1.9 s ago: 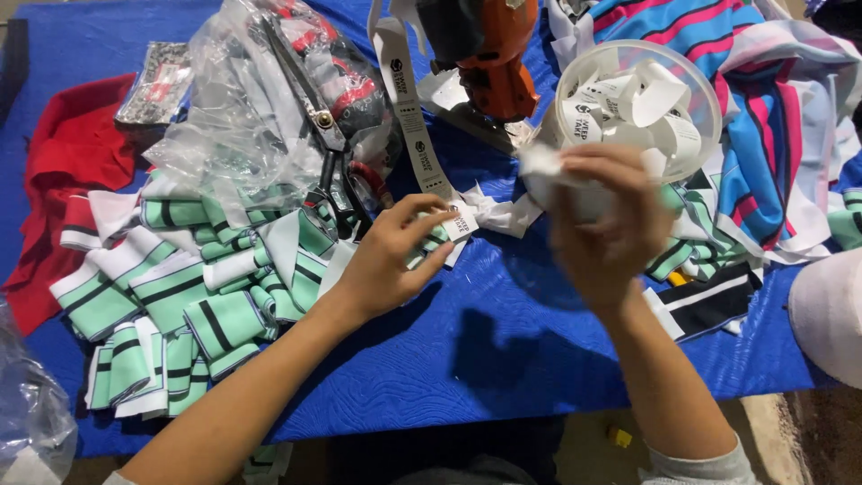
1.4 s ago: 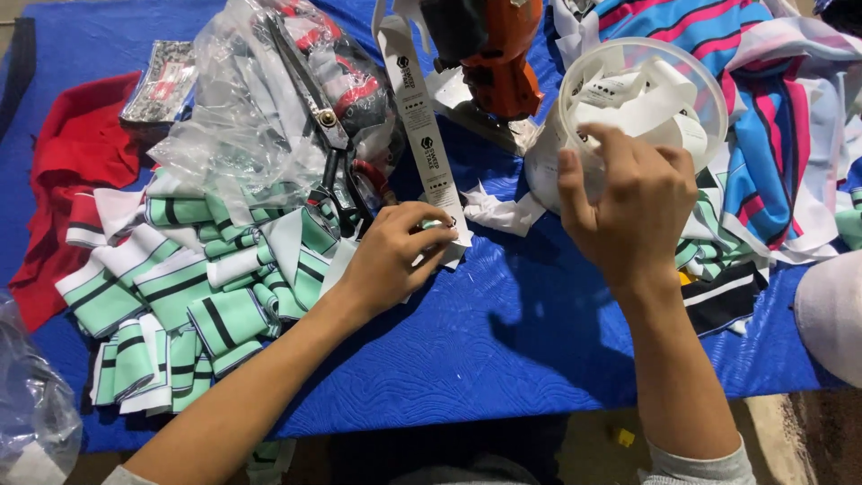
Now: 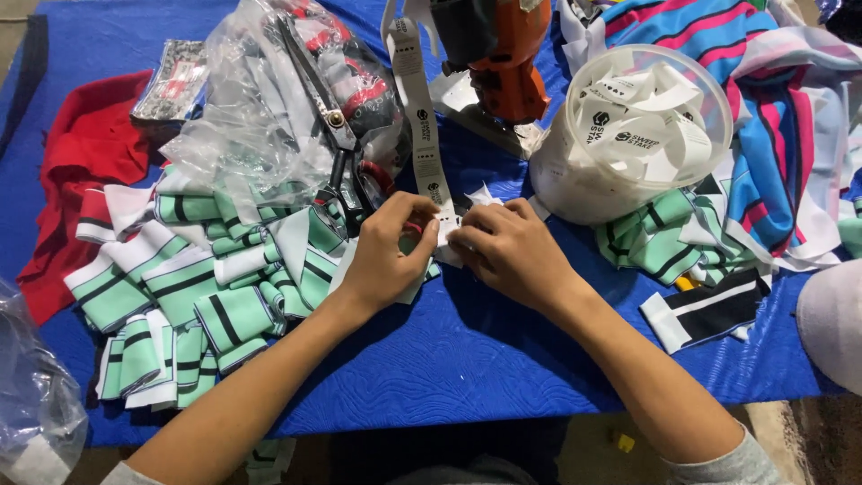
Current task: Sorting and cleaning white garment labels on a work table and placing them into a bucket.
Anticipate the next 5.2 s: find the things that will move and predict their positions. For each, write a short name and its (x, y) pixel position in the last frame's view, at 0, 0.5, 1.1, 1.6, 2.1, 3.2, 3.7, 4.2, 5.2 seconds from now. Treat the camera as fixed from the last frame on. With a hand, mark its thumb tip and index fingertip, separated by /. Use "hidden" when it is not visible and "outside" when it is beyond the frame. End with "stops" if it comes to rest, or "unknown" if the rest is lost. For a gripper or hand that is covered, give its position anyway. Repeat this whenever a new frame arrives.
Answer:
thread snips wrapped in white cloth: (480, 201) (480, 201) (477, 213) (502, 188) (478, 227) (481, 229) (471, 234) (460, 235) (459, 237)
left hand: (438, 221)/(441, 214) (430, 215)/(427, 186) (442, 232)/(439, 211) (415, 213)/(411, 192) (434, 213)/(417, 185) (425, 209)/(419, 184) (444, 238)/(448, 201) (448, 243)/(454, 205) (448, 245)/(455, 205)
right hand: (460, 250)/(457, 240) (455, 244)/(447, 198) (474, 229)/(465, 186) (516, 193)/(502, 168) (445, 232)/(456, 237) (480, 206)/(481, 256) (475, 234)/(451, 228) (466, 235)/(462, 258) (462, 233)/(467, 266)

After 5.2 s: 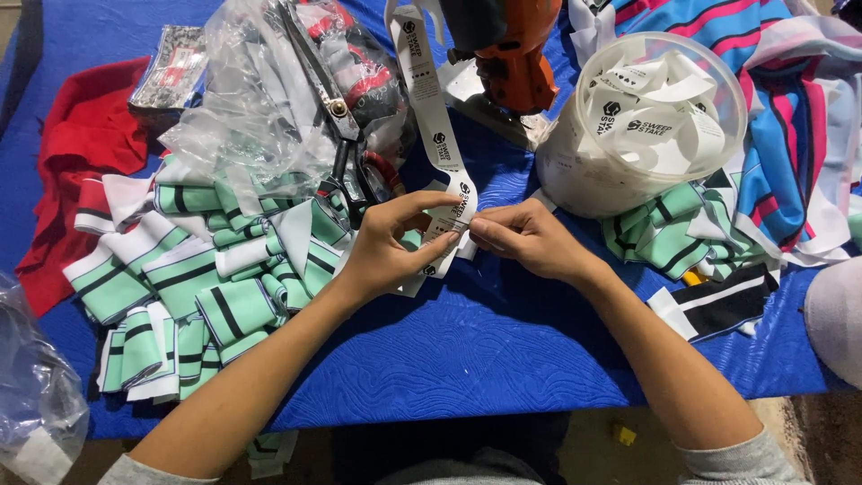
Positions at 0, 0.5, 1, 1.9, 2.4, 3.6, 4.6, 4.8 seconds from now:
long white printed label strip: (444, 158) (443, 157) (443, 157) (442, 156) (442, 157) (438, 156) (436, 142) (442, 146)
thread snips wrapped in white cloth: (467, 229) (467, 228) (467, 228) (468, 227) (467, 227) (470, 227) (499, 208) (499, 208)
cut white garment label: hidden hidden hidden hidden hidden hidden (679, 76) (661, 95)
left hand: (454, 237)/(461, 196) (455, 236)/(461, 195) (456, 236)/(462, 196) (457, 238)/(464, 198) (459, 242)/(465, 200) (457, 235)/(460, 188) (458, 234)/(463, 222) (462, 257)/(472, 219)
right hand: (468, 225)/(472, 259) (468, 223)/(471, 258) (469, 227)/(453, 242) (468, 227)/(464, 250) (459, 226)/(477, 262) (473, 216)/(459, 227) (703, 120)/(706, 112) (601, 134)/(600, 141)

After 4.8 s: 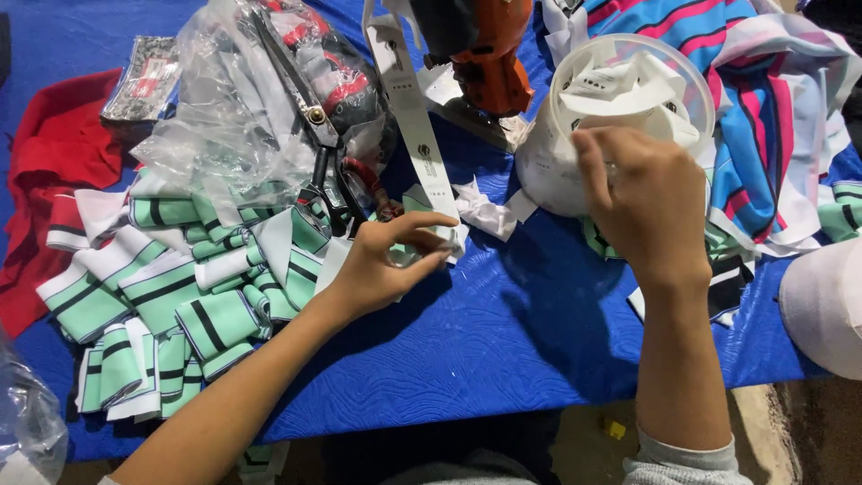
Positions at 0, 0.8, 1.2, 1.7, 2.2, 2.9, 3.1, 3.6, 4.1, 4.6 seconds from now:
long white printed label strip: (423, 151) (420, 162) (425, 163) (427, 166) (423, 165) (423, 166) (416, 169) (409, 167) (429, 165) (419, 185)
thread snips wrapped in white cloth: (483, 212) (483, 212) (484, 185) (486, 196) (485, 210) (488, 211) (480, 218) (463, 222) (493, 230) (492, 236)
left hand: (447, 260)/(455, 222) (435, 234)/(426, 210) (436, 249)/(436, 203) (438, 239)/(443, 220) (411, 206)/(415, 176) (444, 245)/(428, 198) (433, 235)/(429, 199) (422, 223)/(419, 180) (447, 280)/(455, 230) (432, 244)/(434, 206)
right hand: (578, 136)/(578, 143) (491, 170)/(516, 181) (491, 204)/(490, 168) (457, 208)/(472, 220) (446, 224)/(459, 234) (452, 218)/(462, 231) (445, 236)/(457, 244) (460, 202)/(451, 239) (483, 218)/(482, 253) (491, 229)/(469, 248)

